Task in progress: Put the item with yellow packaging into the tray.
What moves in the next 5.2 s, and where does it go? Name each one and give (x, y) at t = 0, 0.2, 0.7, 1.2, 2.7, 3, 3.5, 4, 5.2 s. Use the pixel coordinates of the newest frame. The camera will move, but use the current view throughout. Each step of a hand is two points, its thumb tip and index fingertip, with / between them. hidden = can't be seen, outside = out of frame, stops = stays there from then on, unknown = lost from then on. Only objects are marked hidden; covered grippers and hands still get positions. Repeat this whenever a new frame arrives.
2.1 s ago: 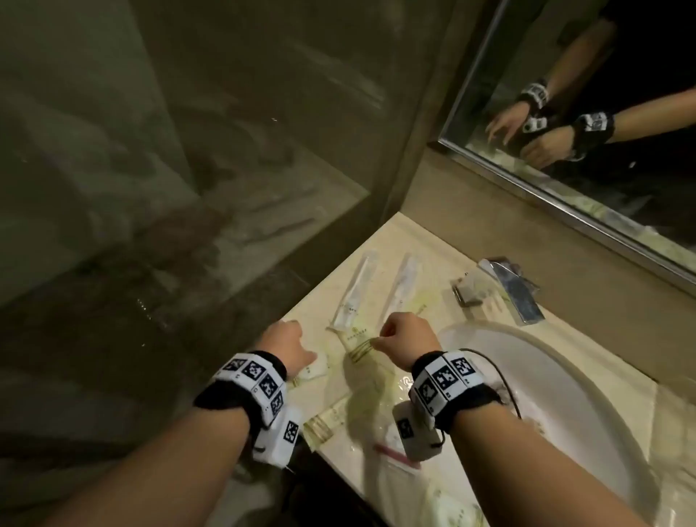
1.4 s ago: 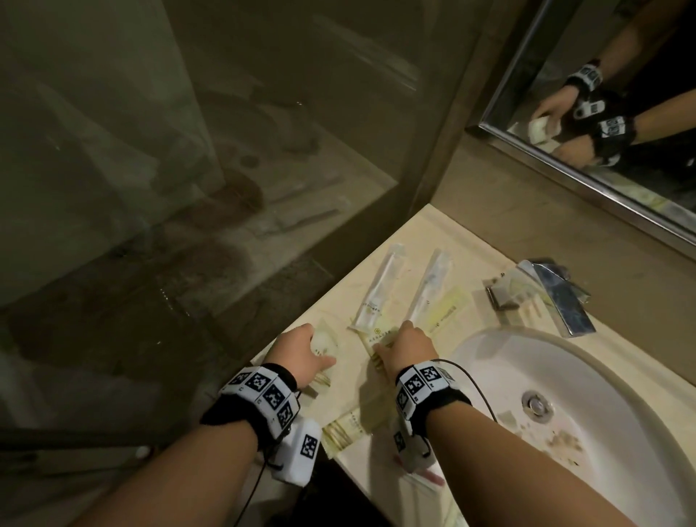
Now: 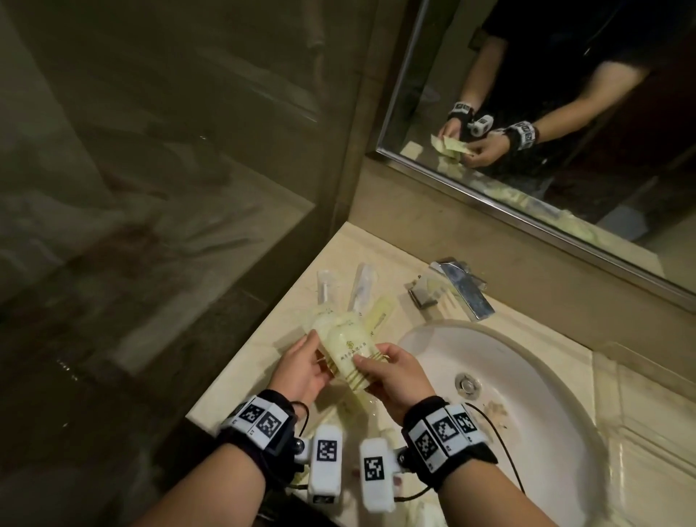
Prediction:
short yellow sachet: (324, 329) (325, 329) (316, 338) (319, 371) hidden hidden hidden hidden hidden
short yellow sachet: (349, 348) (347, 351) (331, 352) (331, 389) hidden hidden hidden hidden hidden
short yellow sachet: outside outside outside outside (421, 421) (402, 401) (355, 373) (479, 474) outside
left hand: (317, 333)/(329, 330) (332, 336)/(340, 333) (326, 346)/(324, 344) (331, 376)/(324, 375) (397, 394)/(395, 384) (398, 391)/(381, 386) (341, 364)/(323, 359) (458, 448)/(437, 445) (548, 517)/(537, 488)
right hand: (353, 364)/(362, 354) (348, 367)/(359, 357) (399, 421)/(409, 408) (426, 484)/(431, 461) (426, 427)/(434, 423) (435, 413)/(448, 408) (450, 416)/(461, 417) (618, 510)/(628, 517) outside

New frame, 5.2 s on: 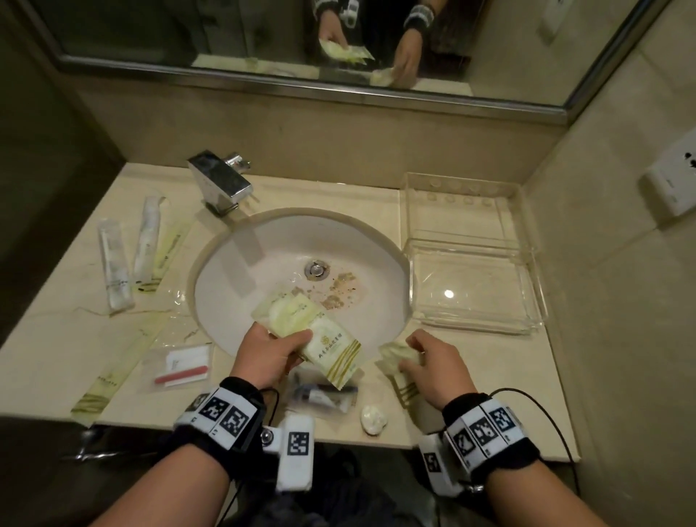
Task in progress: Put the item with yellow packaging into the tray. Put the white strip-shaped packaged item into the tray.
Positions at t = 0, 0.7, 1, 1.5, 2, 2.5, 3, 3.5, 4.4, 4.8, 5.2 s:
short yellow sachet: (399, 369) (343, 341) (342, 331) (419, 325) (455, 276) (441, 272) (452, 277) (447, 265) (456, 261) stops
left hand: (309, 334)/(303, 317) (324, 325)/(315, 306) (337, 325)/(331, 304) (413, 322)/(402, 309) (425, 283)/(411, 271) (440, 288)/(438, 277) (421, 276)/(436, 267) (426, 260)/(432, 257) (370, 244)/(366, 242) (215, 254)/(216, 251) (102, 303)/(100, 300)
right hand: (401, 359)/(402, 347) (351, 343)/(361, 321) (357, 335)/(363, 313) (423, 323)/(420, 307) (467, 275)/(465, 268) (456, 272)/(450, 256) (471, 295)/(473, 290) (475, 276)/(467, 269) (390, 223)/(396, 218) (234, 225)/(240, 215) (159, 253)/(162, 245)

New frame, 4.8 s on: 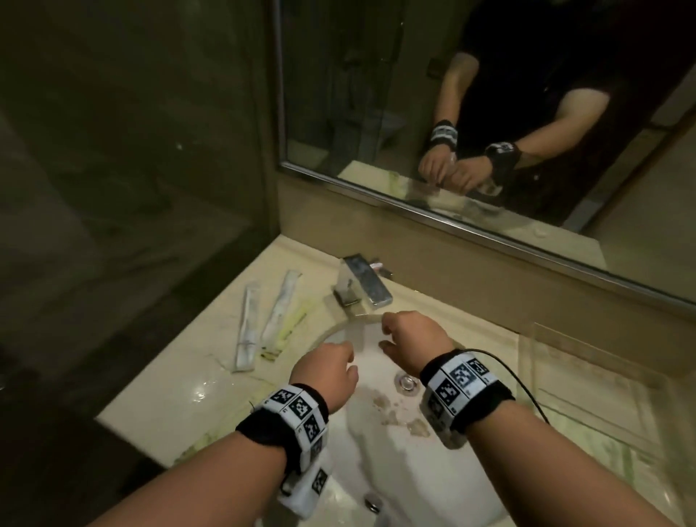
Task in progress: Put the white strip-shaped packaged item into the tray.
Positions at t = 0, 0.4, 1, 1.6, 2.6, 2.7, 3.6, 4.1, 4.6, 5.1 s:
long yellow packet: (223, 426) (223, 426) (238, 411) (232, 376) (225, 366) (228, 367) (277, 367) (350, 375) (484, 451) (599, 467)
long yellow packet: (287, 329) (287, 329) (281, 345) (288, 336) (290, 357) (288, 357) (322, 353) (366, 366) (493, 440) (607, 460)
left hand: (354, 360)/(351, 354) (245, 368)/(240, 362) (220, 435)/(216, 417) (227, 408)/(220, 402) (241, 374)/(239, 369) (242, 375)/(240, 371) (291, 364)/(285, 372) (365, 381)/(361, 383) (479, 416)/(468, 420) (574, 437)/(547, 428)
right hand: (379, 339)/(384, 330) (300, 335)/(302, 327) (299, 324)/(291, 317) (303, 336)/(294, 324) (296, 366)/(309, 344) (295, 370)/(309, 354) (329, 359)/(332, 361) (375, 382)/(375, 379) (505, 456)/(507, 451) (631, 489)/(634, 480)

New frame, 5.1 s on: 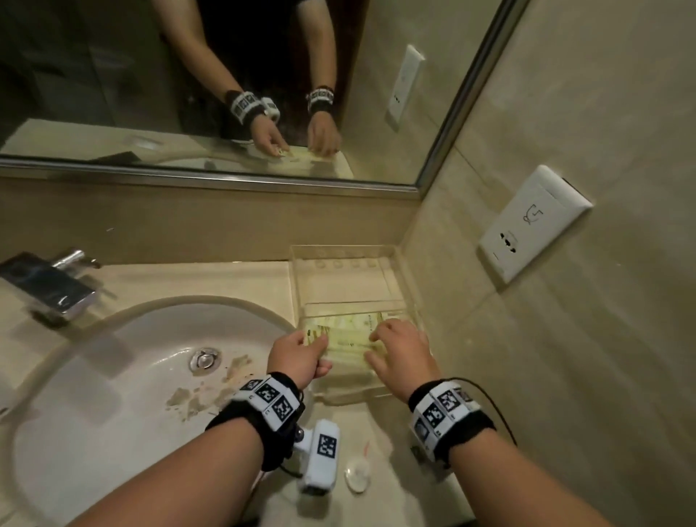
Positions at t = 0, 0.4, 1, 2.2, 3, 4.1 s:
long yellow packet: (346, 348) (373, 334) (369, 325) (356, 330) stops
long yellow packet: (350, 338) (381, 333) (378, 325) (372, 322) stops
left hand: (324, 334)/(312, 336) (350, 328)/(342, 335) (345, 323)/(343, 326) (319, 326)/(316, 330) outside outside
right hand: (367, 351)/(369, 342) (383, 342)/(377, 354) (381, 330)/(378, 335) (381, 322)/(385, 334) (81, 361)/(86, 369) outside

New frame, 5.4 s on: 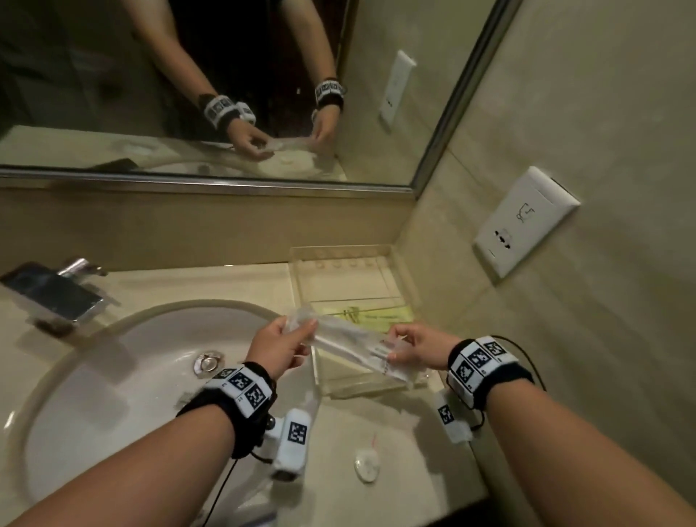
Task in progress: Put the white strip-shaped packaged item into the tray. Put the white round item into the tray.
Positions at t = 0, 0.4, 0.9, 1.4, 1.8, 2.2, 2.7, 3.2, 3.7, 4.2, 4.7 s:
long white wrapped toothbrush: (350, 348) (358, 349) (364, 361) (366, 363) (365, 364) (373, 365) stops
long white wrapped toothbrush: (353, 340) (358, 341) (363, 354) (364, 354) (362, 353) (372, 349) stops
round white wrapped soap: (368, 465) (368, 465) (368, 465) (368, 465) (368, 465) (368, 465) (364, 463) (368, 456) (335, 342) (326, 333) (327, 335)
left hand: (315, 322)/(312, 324) (336, 338)/(319, 351) (329, 351)/(331, 340) (346, 367)/(338, 371) (354, 364)/(348, 360) (350, 372)/(346, 365) (330, 399)/(327, 396) (331, 395)/(328, 393) (299, 378)/(296, 377) (273, 379)/(270, 377) (278, 413)/(278, 409)
right hand: (386, 357)/(391, 353) (400, 345)/(387, 339) (397, 356)/(393, 354) (381, 338)/(376, 337) (379, 346)/(380, 347) (371, 388)/(377, 381) (355, 485)/(373, 442) (363, 466)/(376, 437) (327, 352)/(344, 336) (318, 349)/(336, 329) (299, 503)/(318, 459)

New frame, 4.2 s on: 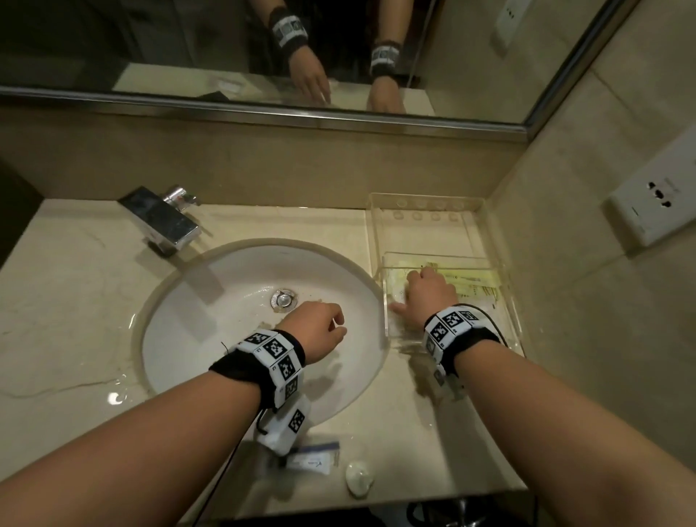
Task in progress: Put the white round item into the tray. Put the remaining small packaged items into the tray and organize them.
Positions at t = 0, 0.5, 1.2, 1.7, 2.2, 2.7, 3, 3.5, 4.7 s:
round white wrapped soap: (359, 478) (359, 478) (357, 472) (421, 329) (403, 323) stops
small clear packet with dark item: (310, 457) (310, 457) (310, 457) (310, 457) (310, 457) (310, 457) (288, 460) (249, 448) (369, 357)
small clear packet with red strip: hidden hidden hidden hidden hidden hidden hidden (115, 460) (300, 338)
left hand: (344, 324)/(342, 321) (348, 356)/(347, 352) (335, 378)/(336, 371) (357, 339)/(355, 336) (344, 329)/(339, 325) (309, 332)/(307, 327) (236, 363)/(236, 360) (114, 406)/(117, 398) (296, 358)/(291, 361)
right hand: (390, 301)/(410, 283) (362, 442)/(382, 406) (346, 487)/(371, 460) (416, 346)/(428, 327) (407, 336)/(408, 316) (367, 370)/(369, 336) (306, 460)/(309, 420) (255, 452)/(262, 440) (371, 367)/(372, 355)

